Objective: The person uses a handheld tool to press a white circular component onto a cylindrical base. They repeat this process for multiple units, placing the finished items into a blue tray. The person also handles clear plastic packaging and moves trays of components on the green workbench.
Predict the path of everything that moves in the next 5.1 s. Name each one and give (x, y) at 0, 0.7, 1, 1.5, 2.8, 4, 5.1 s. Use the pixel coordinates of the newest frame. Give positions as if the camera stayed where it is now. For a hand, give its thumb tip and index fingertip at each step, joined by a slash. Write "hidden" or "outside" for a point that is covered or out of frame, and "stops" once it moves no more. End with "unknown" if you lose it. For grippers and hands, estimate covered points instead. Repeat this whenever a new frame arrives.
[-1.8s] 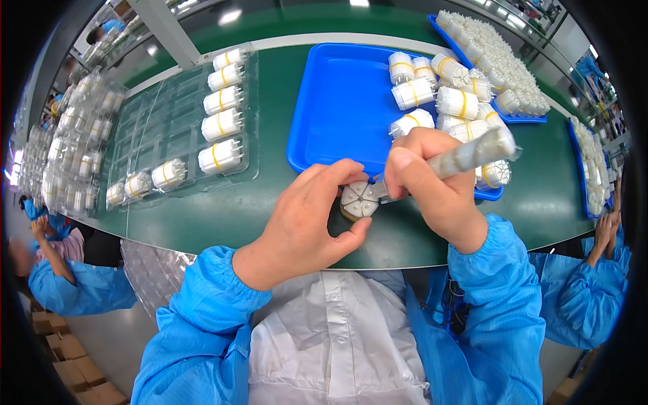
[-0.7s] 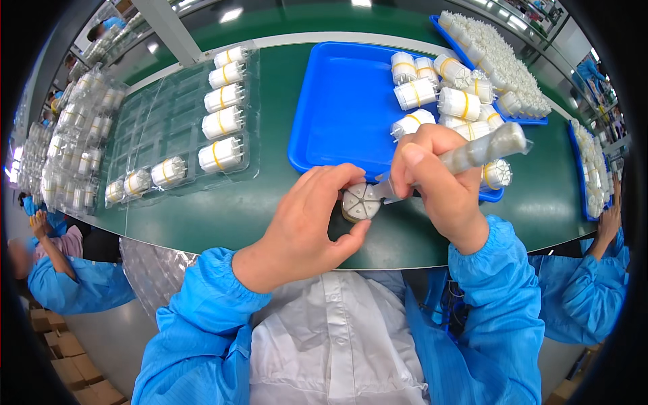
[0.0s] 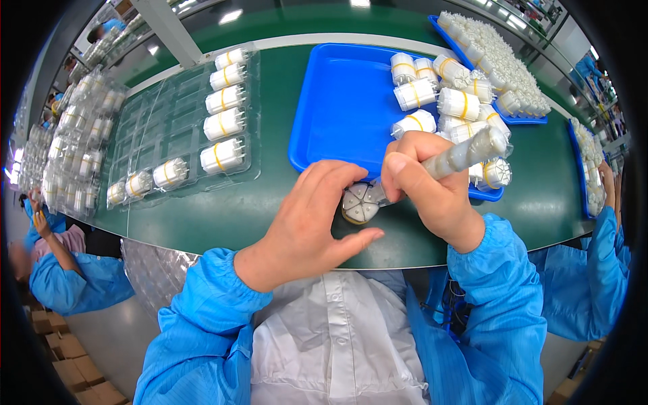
tape-wrapped metal hand tool: (446, 163) (527, 114) (514, 114) (476, 165) (448, 174) (447, 169) (450, 150)
white bundle with yellow rubber band: (359, 204) (274, 179) stops
white bundle with yellow rubber band: (413, 125) (413, 125) (416, 124) (361, 214) (361, 206) (361, 203) (305, 242)
left hand: (367, 228)/(365, 174) (371, 168)/(375, 145) (403, 143)/(404, 119) (364, 226)/(371, 189) (364, 223)/(360, 174) (364, 219)/(365, 171) (278, 247)/(262, 167)
right hand: (388, 159)/(404, 185) (522, 77)/(510, 104) (497, 79)/(487, 111) (425, 144)/(440, 176) (390, 169)/(406, 193) (392, 161)/(406, 188) (408, 133)/(418, 167)

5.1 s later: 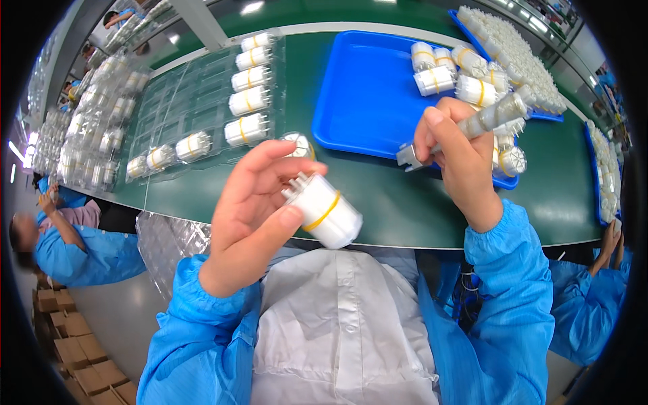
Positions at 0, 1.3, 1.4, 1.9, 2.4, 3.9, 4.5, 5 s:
tape-wrapped metal hand tool: (466, 129) (456, 148) (457, 148) (441, 204) (567, 212) (459, 149) (463, 134) (457, 137)
blue plastic tray: (413, 101) (413, 101) (413, 101) (413, 101) (406, 97) (386, 63) stops
white bundle with yellow rubber band: (297, 148) (202, 45) (204, 47) (214, 58) stops
white bundle with yellow rubber band: (324, 211) hidden hidden (208, 76) stops
left hand: (297, 211)/(286, 136) (209, 48)/(192, 43) (219, 49)/(205, 45) (387, 106)/(383, 89) (396, 159)/(411, 146) (374, 203)/(364, 154) (369, 193)/(368, 149) (368, 195)/(367, 147)
right hand: (426, 111)/(435, 144) (416, 132)/(429, 155) (415, 132)/(429, 158) (393, 170)/(414, 183) (557, 182)/(546, 201) (406, 134)/(415, 164) (415, 118)/(426, 152) (408, 123)/(421, 153)

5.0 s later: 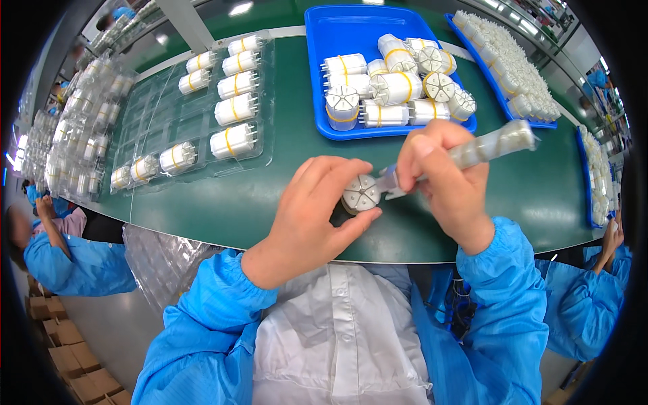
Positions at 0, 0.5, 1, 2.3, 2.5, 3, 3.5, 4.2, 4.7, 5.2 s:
tape-wrapped metal hand tool: (459, 158) (450, 162) (449, 164) (474, 143) (499, 142) (484, 153) (474, 160) (486, 148) (480, 149) (488, 146)
white bundle with yellow rubber band: (360, 194) (363, 196) (365, 196) hidden hidden (293, 155) stops
white bundle with yellow rubber band: (342, 107) (342, 107) (342, 107) (354, 106) (383, 140) (389, 180) (393, 182) (391, 183) (396, 183) (396, 183)
left hand: (362, 210)/(362, 162) (359, 210)/(361, 156) (364, 213)/(363, 155) (351, 125)/(351, 88) (383, 161)/(383, 113) (395, 201)/(393, 158) (397, 200)/(395, 161) (390, 196)/(397, 156) (392, 201)/(403, 149) (393, 204)/(403, 150)
right hand: (409, 141)/(420, 173) (398, 151)/(410, 180) (395, 155)/(411, 182) (434, 121)/(436, 153) (466, 114)/(466, 148) (440, 132)/(446, 167) (426, 141)/(434, 173) (446, 131)/(453, 162) (437, 132)/(447, 163) (445, 131)/(454, 162)

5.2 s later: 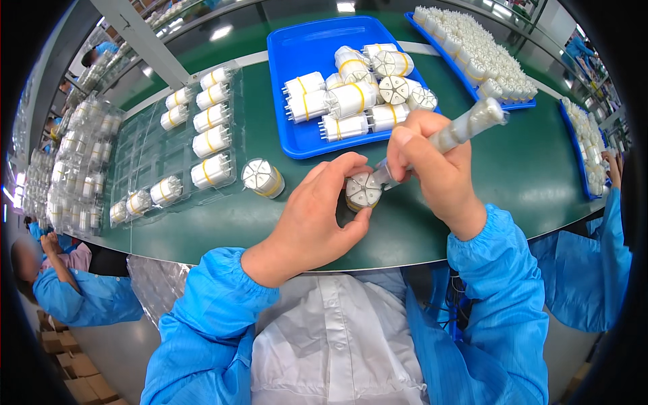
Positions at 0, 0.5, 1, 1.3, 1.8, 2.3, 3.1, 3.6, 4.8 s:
tape-wrapped metal hand tool: (443, 140) (445, 141) (445, 128) (429, 144) (426, 146) (423, 150) (411, 164) (442, 152) (429, 153)
white bundle with yellow rubber band: (262, 178) (262, 178) (262, 178) (262, 178) (276, 172) (229, 156) (172, 138) stops
white bundle with yellow rubber band: (362, 191) (361, 191) (352, 205) (267, 216) (276, 210) (230, 190) (169, 162) stops
white bundle with yellow rubber band: (308, 105) (308, 105) (308, 105) (308, 105) (308, 105) (308, 105) (316, 103) (351, 190) (354, 186)
left hand: (364, 212)/(363, 158) (363, 213)/(363, 158) (361, 223)/(357, 171) (271, 224)/(251, 175) (274, 177)/(261, 151) (175, 134)/(168, 119) (309, 120)/(305, 93) (362, 214)/(361, 172) (350, 199)/(350, 151)
right hand: (394, 134)/(411, 163) (395, 134)/(412, 164) (406, 111)/(418, 147) (386, 130)/(399, 159) (391, 132)/(398, 155) (384, 138)/(395, 161) (367, 158)/(388, 176) (396, 136)/(403, 167) (382, 140)/(396, 169)

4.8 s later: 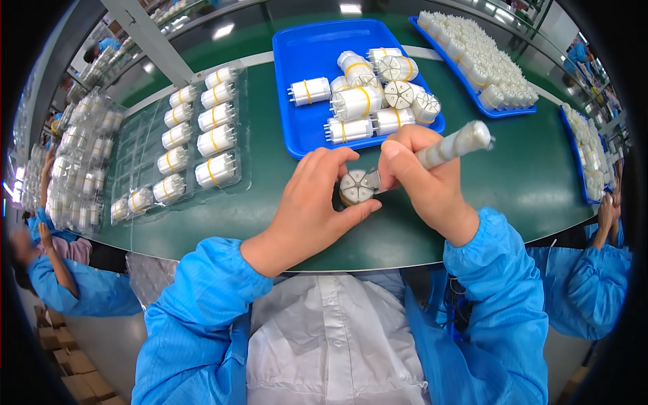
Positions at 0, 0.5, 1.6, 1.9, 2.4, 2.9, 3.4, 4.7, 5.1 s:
tape-wrapped metal hand tool: (430, 157) (429, 152) (431, 149) (432, 148) (438, 147) (438, 145) (444, 147) (431, 150) (435, 144)
white bundle with yellow rubber band: (356, 188) (357, 187) (354, 186) (356, 188) (289, 175) (259, 166) stops
white bundle with yellow rubber band: (356, 102) (356, 102) (356, 102) (356, 102) (356, 102) (361, 101) (348, 188) (359, 187) (360, 184)
left hand: (352, 200)/(353, 154) (359, 203)/(357, 155) (355, 201)/(351, 152) (360, 207)/(356, 155) (298, 190)/(291, 152) (352, 125)/(348, 91) (360, 205)/(357, 160) (362, 203)/(358, 151) (364, 203)/(361, 154)
right hand: (386, 144)/(398, 172) (385, 141)/(397, 168) (387, 139)/(396, 169) (387, 138)/(397, 165) (399, 129)/(404, 159) (398, 127)/(404, 157) (405, 129)/(408, 160) (388, 139)/(399, 167) (393, 133)/(404, 163)

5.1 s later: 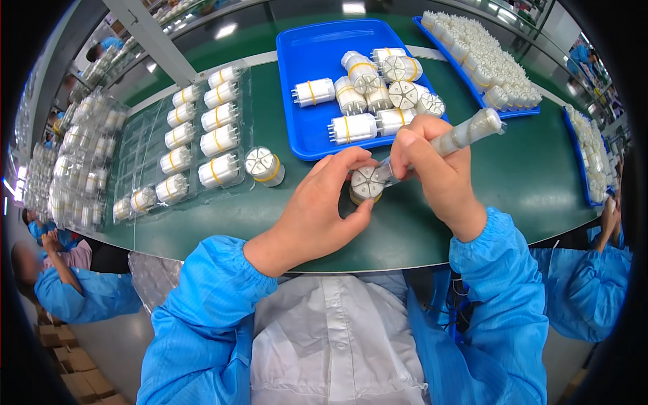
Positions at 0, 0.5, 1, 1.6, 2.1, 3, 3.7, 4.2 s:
tape-wrapped metal hand tool: (441, 145) (446, 142) (449, 141) (447, 140) (436, 148) (427, 168) (433, 144) (383, 160)
white bundle with yellow rubber band: (264, 166) (264, 166) (264, 166) (264, 166) (269, 152) hidden (153, 113) (153, 113)
white bundle with yellow rubber band: (367, 184) (365, 183) (363, 183) (331, 205) hidden hidden (150, 130) (150, 130)
white bundle with yellow rubber band: (314, 92) (314, 92) (314, 92) (314, 92) (314, 92) (314, 92) (308, 130) (364, 215)
left hand: (370, 204)/(368, 154) (364, 201)/(364, 150) (364, 202)/(363, 148) (338, 214)/(336, 167) (274, 165)/(258, 138) (181, 74)/(178, 75) (312, 110)/(314, 92) (343, 181)/(340, 151)
right hand: (401, 134)/(410, 163) (407, 130)/(415, 160) (406, 130)/(417, 160) (411, 126)/(417, 153) (401, 134)/(408, 157) (387, 153)/(400, 174) (386, 132)/(401, 158) (340, 158)/(360, 165)

